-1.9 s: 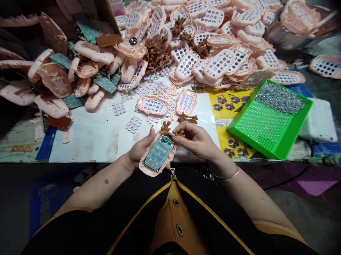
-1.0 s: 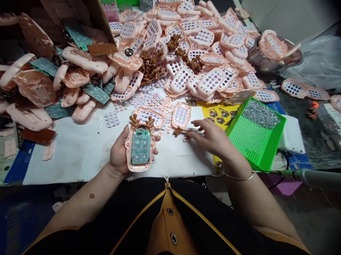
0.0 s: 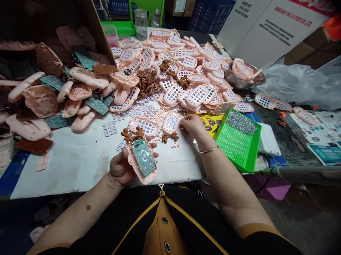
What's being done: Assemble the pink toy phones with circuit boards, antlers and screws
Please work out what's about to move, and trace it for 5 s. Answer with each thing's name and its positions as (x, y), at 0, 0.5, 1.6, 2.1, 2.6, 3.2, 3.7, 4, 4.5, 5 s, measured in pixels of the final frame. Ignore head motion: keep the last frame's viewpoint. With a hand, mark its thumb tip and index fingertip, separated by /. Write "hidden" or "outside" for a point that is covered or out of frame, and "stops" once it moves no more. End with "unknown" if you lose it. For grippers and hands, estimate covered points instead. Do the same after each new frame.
pink toy phone back shell with circuit board: (142, 159) (145, 155) (170, 141) (172, 154) (162, 155) (174, 155) (172, 155) (171, 155) (177, 155) (179, 154)
brown toy antlers: (133, 135) (136, 131) (166, 116) (168, 125) (160, 128) (178, 132) (177, 131) (175, 132) (183, 133) (174, 139)
pink front shell with keypad: (172, 123) (168, 121) (181, 131) (185, 145) (180, 150) (174, 153) (180, 156) (178, 156) (185, 155) hidden
left hand: (126, 150)/(149, 140) (131, 143)/(148, 135) (162, 122)/(171, 121) (164, 135)/(175, 133) (165, 142)/(165, 139) (189, 149)/(176, 144) (191, 151)/(178, 147) (190, 153)/(179, 143) (194, 154)/(185, 136) (184, 151)/(173, 141)
right hand: (181, 122)/(179, 123) (174, 121)/(174, 115) (187, 130)/(187, 132) (192, 154)/(173, 139) (184, 157)/(174, 143) (172, 166)/(169, 143) (175, 167)/(170, 143) (173, 168)/(170, 144) (177, 169)/(173, 146) (179, 170)/(173, 151)

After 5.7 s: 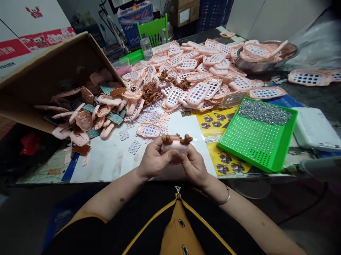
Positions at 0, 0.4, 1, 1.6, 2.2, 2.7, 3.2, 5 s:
pink toy phone back shell with circuit board: (175, 148) (164, 144) (173, 156) (176, 152) (184, 149) (179, 157) (218, 166) (225, 167)
brown toy antlers: (177, 140) (148, 125) (186, 145) (190, 145) (203, 141) (213, 142) (221, 144) (229, 146)
left hand: (180, 152)/(178, 141) (153, 133)/(164, 128) (176, 168)/(174, 163) (174, 159)/(175, 145) (175, 156)/(179, 146) (192, 167)/(191, 154) (230, 161)/(228, 159) (241, 162)/(236, 162)
right hand: (179, 155)/(174, 148) (168, 157)/(167, 151) (179, 152)/(176, 145) (188, 151)/(187, 144) (203, 144)/(200, 140) (189, 153)/(185, 142) unknown

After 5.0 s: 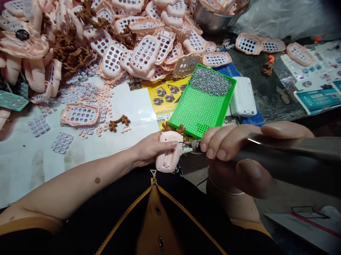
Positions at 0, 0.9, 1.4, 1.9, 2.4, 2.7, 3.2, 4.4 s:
pink toy phone back shell with circuit board: (169, 152) (167, 156) (168, 154) (167, 157) (163, 159) (164, 159) (162, 144) (157, 137)
brown toy antlers: (174, 128) (175, 134) (176, 132) (174, 134) (166, 131) (172, 134) (161, 120) (148, 116)
grey electric screwdriver: hidden (321, 155) (307, 117) (285, 153) (263, 150) (280, 177) (323, 141) (286, 178)
left hand: (183, 146)/(180, 143) (179, 152)/(179, 152) (179, 154)/(177, 151) (179, 163)/(178, 152) (176, 163)/(176, 151) (175, 166)/(176, 154) (167, 142)/(169, 134) (159, 131)/(159, 123)

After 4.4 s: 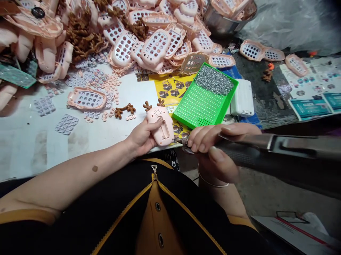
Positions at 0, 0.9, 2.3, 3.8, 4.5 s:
pink toy phone back shell with circuit board: (160, 126) (161, 126) (162, 127) (119, 136) (47, 162)
brown toy antlers: (154, 105) (156, 104) (155, 106) (103, 108) (13, 145)
grey electric screwdriver: (277, 157) (313, 133) (232, 159) hidden hidden
left hand: (164, 119)/(163, 113) (166, 120)/(163, 112) (166, 121)/(164, 115) (117, 142)/(129, 120) outside/(46, 151)
right hand: (209, 153)/(228, 133) (245, 127)/(265, 107) (191, 162)/(196, 156) (135, 171)/(137, 142) (59, 181)/(72, 158)

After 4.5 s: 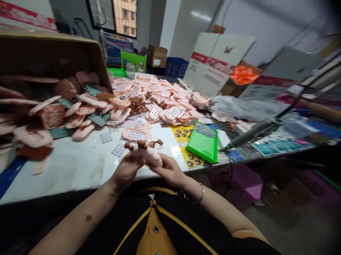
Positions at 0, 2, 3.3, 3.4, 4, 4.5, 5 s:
pink toy phone back shell with circuit board: (147, 156) outside hidden hidden hidden hidden hidden
pink toy phone back shell: hidden hidden hidden (99, 84) (129, 143) (136, 148) (126, 140)
green and brown circuit board: hidden hidden hidden (115, 100) (129, 125) (145, 150) (136, 155)
left hand: (147, 162)/(149, 149) (2, 233)/(12, 225) unknown
right hand: (149, 168)/(143, 162) (137, 174)/(129, 163) (131, 169)/(127, 168) (132, 170)/(127, 169) (133, 163)/(130, 162) (136, 165)/(137, 168) (146, 150)/(144, 146)

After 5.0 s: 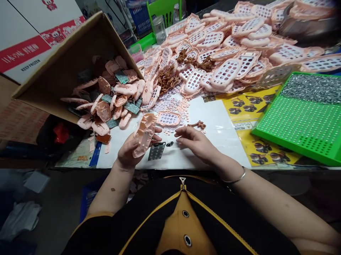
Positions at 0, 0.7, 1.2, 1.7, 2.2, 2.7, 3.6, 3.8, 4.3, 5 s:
pink toy phone back shell: (144, 135) (154, 139) (169, 148) (172, 154) (173, 155) (174, 155) (174, 156) (167, 143) (159, 147) (160, 154)
green and brown circuit board: (157, 151) (157, 151) hidden hidden hidden hidden hidden (187, 149) (179, 147) (173, 134)
small round black speaker: (170, 144) (183, 136) (179, 139) (176, 139) (178, 138) (176, 140) (172, 140) (161, 132) (161, 137) (162, 143)
left hand: (139, 140)/(154, 130) (152, 143)/(164, 132) (171, 159)/(180, 140) (172, 163)/(182, 147) (172, 162)/(182, 147) (171, 161)/(181, 146) (177, 143)/(178, 140) (167, 135)/(169, 133) (166, 140)/(164, 136) (164, 142)/(169, 145)
right hand: (178, 139)/(176, 133) (179, 141)/(182, 132) (178, 144)/(181, 138) (180, 143)/(175, 137) (182, 143)/(179, 138) (182, 142)/(178, 138) (182, 149)/(172, 134) (181, 156)/(178, 127) (186, 156)/(179, 144) (182, 141)/(181, 126)

